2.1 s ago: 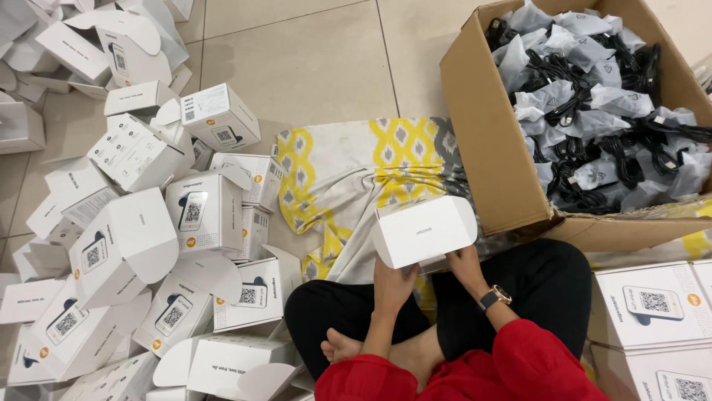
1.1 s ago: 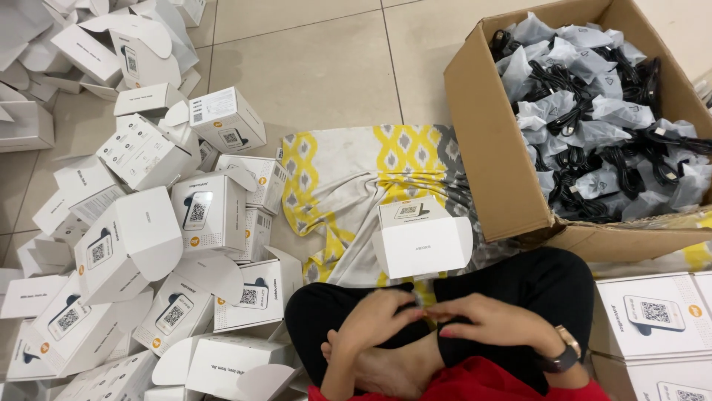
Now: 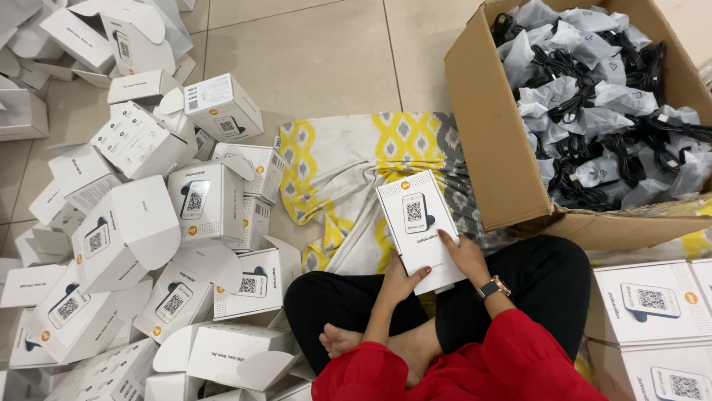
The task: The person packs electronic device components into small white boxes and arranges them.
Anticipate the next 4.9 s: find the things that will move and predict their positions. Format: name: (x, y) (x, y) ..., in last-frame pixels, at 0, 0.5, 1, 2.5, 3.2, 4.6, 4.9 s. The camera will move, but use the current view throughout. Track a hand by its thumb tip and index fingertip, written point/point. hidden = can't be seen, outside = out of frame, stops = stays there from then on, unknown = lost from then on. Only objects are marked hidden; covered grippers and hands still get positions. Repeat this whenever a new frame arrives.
white JioVoiceBox carton: (419, 228) (417, 222) (417, 225) (419, 248) outside outside outside
left hand: (429, 269)/(414, 248) (425, 261)/(395, 239) (414, 256)/(371, 231) (375, 257)/(379, 255) outside outside/(674, 384) outside/(675, 384)
right hand: (441, 232)/(454, 245) (437, 234)/(452, 231) (438, 251)/(470, 215) (446, 240)/(452, 237) outside outside outside

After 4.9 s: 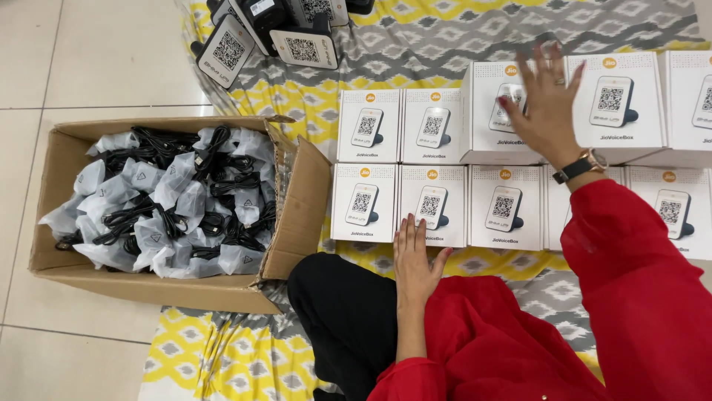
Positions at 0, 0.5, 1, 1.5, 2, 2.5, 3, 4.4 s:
white JioVoiceBox carton: (506, 109) (522, 105) (505, 95) hidden hidden hidden hidden hidden
left hand: (450, 247)/(420, 219) (448, 247)/(418, 219) (436, 244)/(412, 228) outside outside outside outside outside
right hand: (498, 98)/(520, 51) (468, 147)/(474, 119) (450, 143)/(457, 112) outside outside outside outside outside/(345, 381)

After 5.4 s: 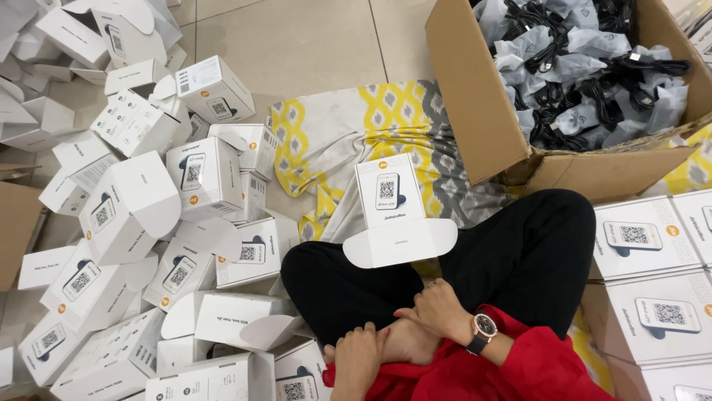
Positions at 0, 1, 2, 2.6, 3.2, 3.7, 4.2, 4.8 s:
white JioVoiceBox carton: (392, 203) (399, 199) (409, 204) (408, 204) (409, 195) (408, 201) (398, 208) (403, 196)
left hand: (386, 329)/(369, 336) (386, 252)/(390, 226) (395, 217)/(400, 213) (417, 186)/(415, 174) (406, 218)/(409, 209) (403, 228)/(404, 228) (405, 229)/(398, 223) (559, 153)/(540, 159)
right hand: (397, 314)/(427, 312) (410, 285)/(407, 263) (402, 253)/(418, 228) (405, 255)/(417, 216) (412, 246)/(416, 239) (411, 247)/(415, 242) (408, 259)/(408, 246) (574, 161)/(571, 155)

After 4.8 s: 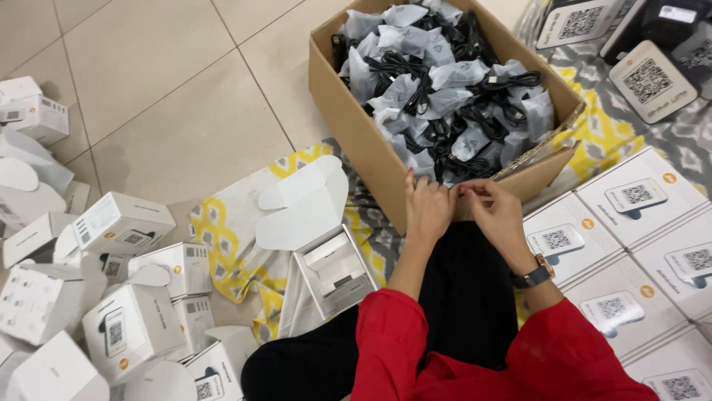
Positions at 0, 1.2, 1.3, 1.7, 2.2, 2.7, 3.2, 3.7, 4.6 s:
coiled black USB cable: hidden hidden hidden hidden (455, 112) (295, 268) (328, 264) stops
small translucent plastic bag: (471, 143) (472, 143) (472, 144) (469, 148) (458, 165) (388, 269) (398, 257) (370, 261) (368, 258)
left hand: (456, 187)/(443, 195) (461, 184)/(447, 189) (461, 185)/(448, 190) (460, 187)/(445, 190) (428, 205)/(428, 194) (307, 274)/(294, 267) (370, 288)/(355, 273) (372, 279)/(368, 275) (364, 278)/(365, 275)
right hand: (469, 193)/(466, 187) (476, 132)/(485, 128) (474, 137)/(481, 132) (472, 141)/(480, 136) (462, 137)/(464, 138) (381, 246)/(372, 242) (398, 235)/(393, 244) (380, 233)/(374, 244) (368, 223)/(373, 228)

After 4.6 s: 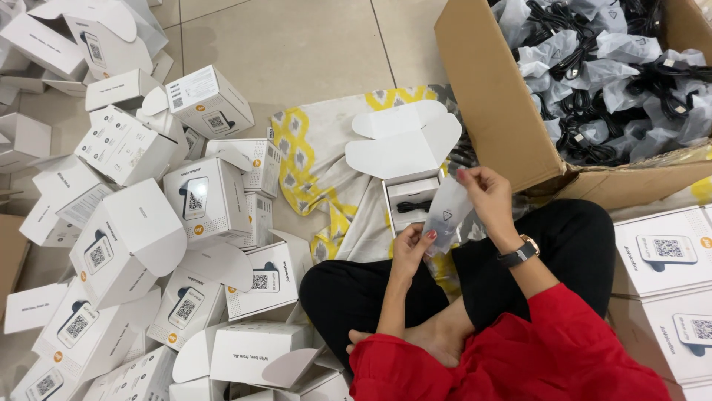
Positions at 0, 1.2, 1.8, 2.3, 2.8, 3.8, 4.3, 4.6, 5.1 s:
small translucent plastic bag: (446, 214) (422, 227) (432, 238) (424, 244) stops
left hand: (433, 233)/(432, 231) (421, 237)/(408, 223) (408, 231)/(408, 224) (404, 229)/(403, 228) (403, 228)/(403, 228) (409, 233)/(398, 225) (398, 235)/(400, 230) (400, 237)/(404, 233) (401, 234)/(396, 226)
right hand: (456, 177)/(457, 185) (441, 214)/(437, 214) (430, 233)/(426, 228) (424, 239)/(421, 235) (424, 226)/(419, 231) (428, 217)/(422, 223) (426, 217)/(421, 223) (429, 216)/(423, 223) (432, 213)/(427, 223)

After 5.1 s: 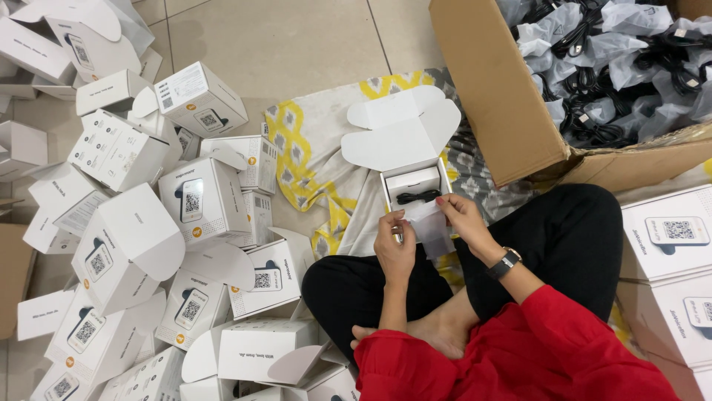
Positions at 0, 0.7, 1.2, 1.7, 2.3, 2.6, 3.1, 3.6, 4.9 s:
left hand: (405, 222)/(401, 214) (413, 215)/(414, 216) (412, 216)/(414, 218) (414, 217)/(415, 221) (414, 216)/(416, 224) (414, 217)/(413, 222) (395, 213)/(403, 209) (416, 220)/(414, 225) (408, 220)/(410, 225)

